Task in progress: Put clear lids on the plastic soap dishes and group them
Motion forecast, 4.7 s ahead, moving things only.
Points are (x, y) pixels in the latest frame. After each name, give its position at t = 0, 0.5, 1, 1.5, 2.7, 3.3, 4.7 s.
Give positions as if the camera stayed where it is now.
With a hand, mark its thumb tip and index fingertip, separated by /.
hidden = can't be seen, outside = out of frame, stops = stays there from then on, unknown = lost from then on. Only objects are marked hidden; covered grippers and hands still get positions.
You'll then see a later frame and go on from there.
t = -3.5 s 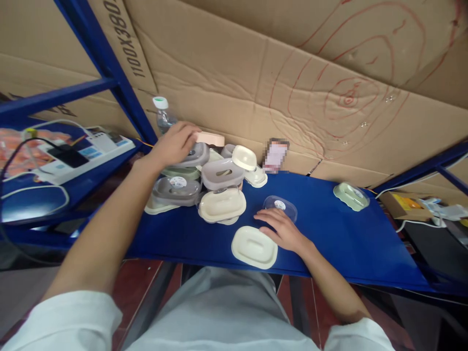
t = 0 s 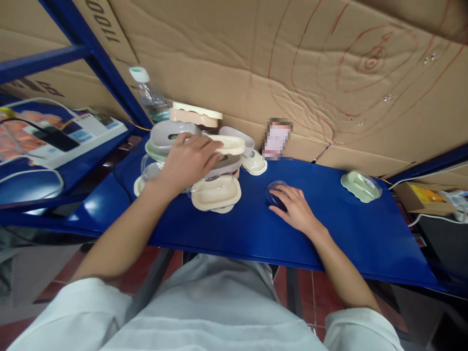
clear lid with sticker: (279, 195) (283, 191) (285, 187) (287, 182) (285, 180) (280, 191) (189, 97)
green soap dish: (361, 186) (361, 186) (361, 186) (361, 186) (344, 184) (339, 191) (331, 189)
clear lid with sticker: (363, 183) (363, 183) (363, 183) (363, 183) (346, 181) (341, 187) (333, 185)
left hand: (219, 154)/(221, 146) (212, 161)/(218, 151) (212, 246)/(219, 245) (212, 243)/(220, 241) stops
right hand: (271, 206)/(269, 192) (286, 201)/(275, 188) (277, 198)/(281, 183) (283, 188)/(284, 176) (335, 184)/(347, 176) (277, 205)/(278, 182) (329, 171)/(336, 162)

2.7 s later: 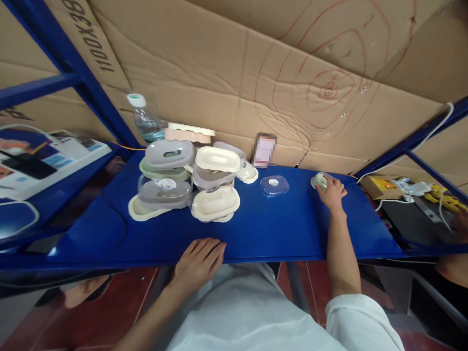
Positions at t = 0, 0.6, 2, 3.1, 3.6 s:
clear lid with sticker: (274, 185) (271, 195) (187, 119) stops
green soap dish: (323, 182) (321, 187) (314, 187) (259, 228) (257, 237)
clear lid with sticker: (324, 179) (322, 185) (316, 183) (269, 213) (279, 211)
left hand: (220, 249)/(225, 245) (219, 248)/(224, 246) (220, 248)/(225, 245) (256, 257)/(263, 236) (253, 255)/(256, 246)
right hand: (316, 183)/(324, 175) (271, 208)/(269, 187) (310, 172)/(314, 164) (268, 228)/(272, 202) (275, 221)/(281, 203)

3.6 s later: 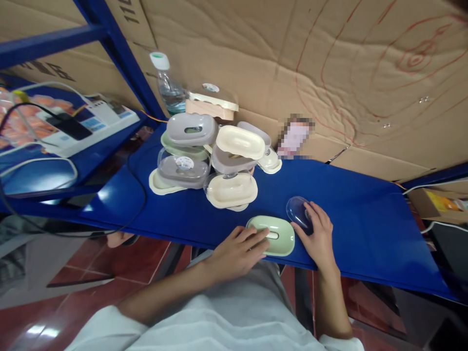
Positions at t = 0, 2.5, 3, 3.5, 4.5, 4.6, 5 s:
green soap dish: (271, 236) (274, 241) (276, 242) (270, 246) (172, 210) (168, 210) (161, 208)
cream soap dish tray: hidden hidden hidden hidden (234, 253) (225, 256) (202, 217)
left hand: (263, 254)/(268, 245) (264, 260)/(270, 252) (264, 261)/(270, 253) (253, 261)/(263, 259) (164, 231)/(168, 220) (161, 232)/(164, 221) (154, 232)/(154, 223)

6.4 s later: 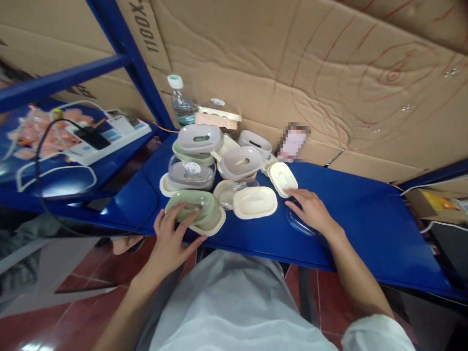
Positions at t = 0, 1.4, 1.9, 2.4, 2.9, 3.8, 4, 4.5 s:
clear lid with sticker: (301, 218) (297, 220) (305, 219) (250, 163) (252, 179) stops
grey slotted soap dish: (241, 162) (256, 167) (269, 172) (269, 172) (274, 187) (305, 208) stops
cream soap dish tray: (255, 202) (255, 202) (255, 202) (255, 202) (255, 202) (272, 217) (293, 233) (267, 239)
left hand: (201, 231)/(198, 212) (209, 227)/(209, 215) (218, 229)/(222, 220) (214, 226)/(215, 216) (209, 228)/(209, 220) (239, 237)/(245, 232) (244, 235)/(253, 229) (252, 256)/(256, 247)
right hand: (286, 202)/(283, 191) (264, 178)/(255, 175) (304, 232)/(305, 212) (247, 176)/(243, 154) (264, 181)/(263, 160) (286, 235)/(283, 223) (306, 255)/(304, 243) (276, 244)/(269, 228)

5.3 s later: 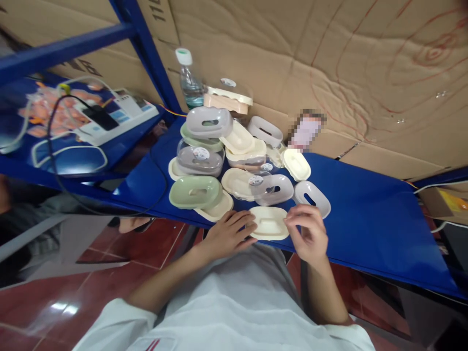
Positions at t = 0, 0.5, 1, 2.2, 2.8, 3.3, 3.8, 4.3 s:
grey slotted soap dish: (273, 189) (273, 189) (268, 187) (266, 218) (263, 218) (262, 221) (352, 203) (350, 193)
clear lid with sticker: (249, 183) (249, 183) (249, 183) (249, 183) (264, 212) (264, 219) (353, 200) (352, 191)
left hand: (254, 238)/(256, 227) (255, 237)/(256, 226) (253, 234)/(257, 225) (253, 232)/(256, 226) (249, 232)/(248, 223) (250, 238)/(253, 217) (251, 238)/(260, 231) (252, 239)/(263, 233)
right hand: (288, 223)/(286, 224) (294, 209)/(296, 208) (286, 199)/(276, 190) (272, 219)/(266, 206) (274, 234)/(270, 207) (266, 242)/(259, 222) (347, 208)/(362, 197) (305, 233)/(299, 223)

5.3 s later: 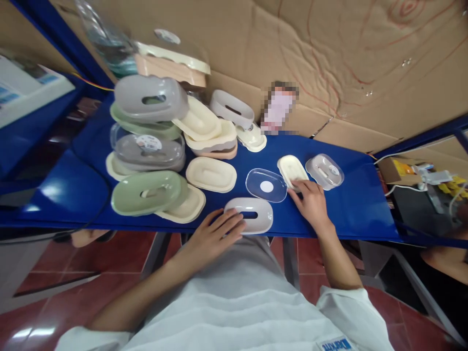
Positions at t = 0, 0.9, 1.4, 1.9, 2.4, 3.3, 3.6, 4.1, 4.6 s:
cream soap dish tray: (292, 172) (268, 191) (248, 206) (249, 204) (245, 216) (247, 208) hidden hidden hidden
clear lid with sticker: (266, 185) (266, 185) (266, 185) (266, 185) (266, 185) (289, 197) (249, 207) (248, 198) (247, 203)
grey slotted soap dish: (249, 215) (231, 221) (247, 205) (248, 202) (244, 216) (246, 208) (245, 212) (244, 201) (244, 207)
cream soap dish tray: (211, 174) (211, 174) (211, 174) (211, 174) (206, 174) (232, 175) stops
left hand: (235, 232)/(246, 226) (219, 241)/(225, 231) (235, 224)/(244, 216) (231, 223)/(244, 218) (235, 232)/(240, 230) (237, 230)/(237, 216) (240, 236)/(241, 217) (239, 222)/(238, 201) (237, 224)/(235, 201)
right hand: (289, 188)/(290, 182) (266, 215)/(265, 207) (267, 222)/(272, 200) (264, 220)/(260, 197) (231, 187)/(215, 180) (318, 194)/(304, 187) (268, 198)/(269, 183) (249, 220)/(266, 179) (250, 224)/(247, 201)

